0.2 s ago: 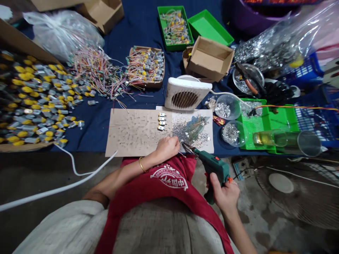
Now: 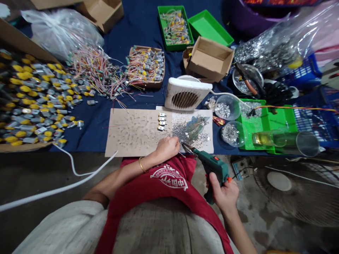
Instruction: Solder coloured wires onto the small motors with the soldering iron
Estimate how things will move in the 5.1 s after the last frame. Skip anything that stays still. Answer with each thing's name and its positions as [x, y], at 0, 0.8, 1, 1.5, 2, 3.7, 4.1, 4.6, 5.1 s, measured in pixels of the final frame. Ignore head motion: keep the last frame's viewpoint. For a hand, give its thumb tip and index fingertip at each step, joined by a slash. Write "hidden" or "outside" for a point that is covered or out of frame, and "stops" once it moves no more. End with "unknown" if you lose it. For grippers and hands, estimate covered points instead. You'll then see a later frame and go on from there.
green soldering gun: [213, 165] [202, 167] [208, 164] [215, 167] [220, 168] [213, 159] [192, 131] [192, 129] [188, 127]
coloured wire set: [181, 153] [181, 153] [182, 152] [181, 152] [181, 152] [166, 143] [167, 143] [170, 139] [170, 140]
left hand: [177, 143]/[176, 146] [176, 144]/[176, 145] [176, 143]/[176, 145] [176, 143]/[176, 145] [176, 144]/[176, 146] [161, 142]/[161, 145] [170, 142]/[164, 145] [168, 143]/[166, 143] [171, 142]/[168, 145]
right hand: [210, 172]/[209, 182] [199, 174]/[197, 171] [204, 172]/[203, 174] [211, 175]/[210, 184] [216, 175]/[214, 187] [207, 166]/[205, 172] [200, 133]/[186, 133] [199, 130]/[190, 128] [197, 129]/[184, 128]

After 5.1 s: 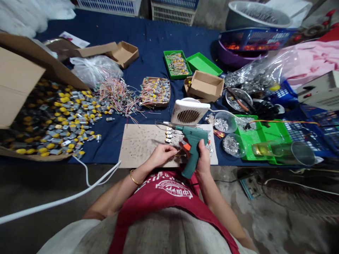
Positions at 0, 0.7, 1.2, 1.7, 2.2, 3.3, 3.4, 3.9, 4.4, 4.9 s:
green soldering gun: [194, 138] [235, 155] [226, 169] [222, 166] [222, 166] [218, 165] [217, 164] [221, 165] [224, 166] [225, 167]
coloured wire set: [179, 150] [183, 155] [190, 152] stops
left hand: [180, 152]/[177, 155] [184, 151]/[184, 153] [189, 147]/[189, 150] stops
right hand: [202, 139]/[191, 139] [240, 158]/[228, 157] [224, 173]/[221, 188] [222, 170]/[219, 184] [221, 170]/[220, 185] [215, 170]/[214, 174] [215, 170]/[214, 175] [218, 170]/[218, 181] [221, 170]/[219, 181] [221, 171]/[219, 181]

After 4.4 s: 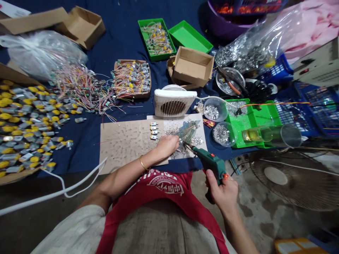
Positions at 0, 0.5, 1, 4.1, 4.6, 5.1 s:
green soldering gun: [212, 163] [213, 164] [219, 163] hidden [175, 141] [179, 149]
coloured wire set: [180, 147] [179, 147] [156, 149] [161, 151] [158, 150] [146, 149]
left hand: [176, 141]/[176, 144] [176, 141]/[176, 144] [153, 147]/[155, 148] [164, 156]/[163, 154] [158, 150]/[157, 152] [149, 140]/[149, 142]
right hand: [208, 170]/[207, 178] [208, 170]/[207, 178] [215, 172]/[212, 182] unknown

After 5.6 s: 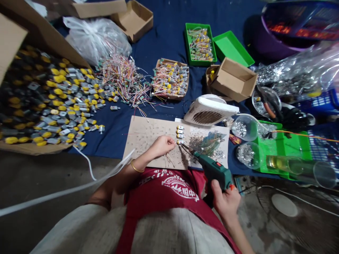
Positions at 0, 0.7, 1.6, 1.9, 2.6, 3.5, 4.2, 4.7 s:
green soldering gun: [215, 170] [211, 169] [211, 172] [213, 169] [218, 162] [213, 153] [221, 156] [226, 162]
right hand: [212, 177]/[212, 190] [209, 177]/[205, 180] [208, 180]/[205, 183] unknown

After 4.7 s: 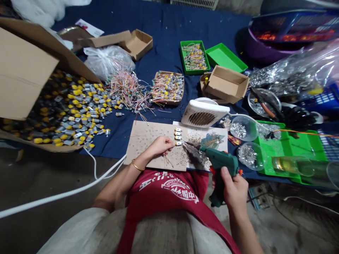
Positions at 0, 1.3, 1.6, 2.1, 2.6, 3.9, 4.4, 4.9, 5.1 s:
green soldering gun: [221, 160] [227, 160] [226, 159] [226, 160] [226, 160] [232, 159] [229, 159] [231, 159] [228, 157]
coloured wire set: [166, 157] [172, 146] [172, 145] [172, 145] [168, 147] hidden hidden hidden hidden
small silver motor with yellow cap: [179, 143] [179, 143] [179, 143] [177, 142] [173, 153] hidden hidden hidden hidden
coloured wire set: hidden hidden hidden hidden hidden hidden hidden [135, 113] [143, 119]
left hand: [174, 145]/[172, 148] [172, 145]/[171, 150] [173, 144]/[168, 149] [172, 145]/[169, 149] [173, 141]/[170, 146] [176, 139]/[178, 133] [137, 116]/[137, 117] [132, 114]/[133, 114] [144, 125]/[144, 129]
right hand: [221, 167]/[217, 178] [227, 165]/[219, 172] [227, 164]/[220, 172] [225, 165]/[219, 173] [226, 164]/[219, 173] [232, 163]/[223, 172] [227, 162]/[225, 169] [229, 163]/[224, 169] [227, 160]/[222, 167]

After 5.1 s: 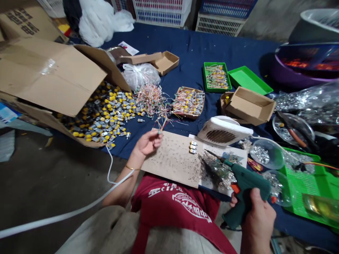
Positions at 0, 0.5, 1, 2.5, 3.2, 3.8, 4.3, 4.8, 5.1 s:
green soldering gun: [249, 181] [249, 182] [247, 183] [221, 161] [230, 162] [228, 164] [229, 166] [251, 198] [265, 219]
coloured wire set: [163, 128] [173, 159] [173, 154] [178, 158] [203, 169] [204, 167] [202, 173] [211, 184] [210, 176]
left hand: [163, 133]/[162, 136] [174, 162]/[172, 161] [173, 152]/[173, 153] [174, 161]/[174, 162] [198, 173]/[197, 171] [205, 171]/[201, 171] [205, 171]/[198, 171] [212, 176]/[210, 178] [211, 167]/[211, 170]
right hand: [249, 185]/[240, 191] [250, 187]/[242, 190] [248, 187]/[240, 192] [229, 164]/[212, 164] [244, 166]/[229, 158] [240, 169]/[222, 161] [242, 171]/[226, 163] unknown

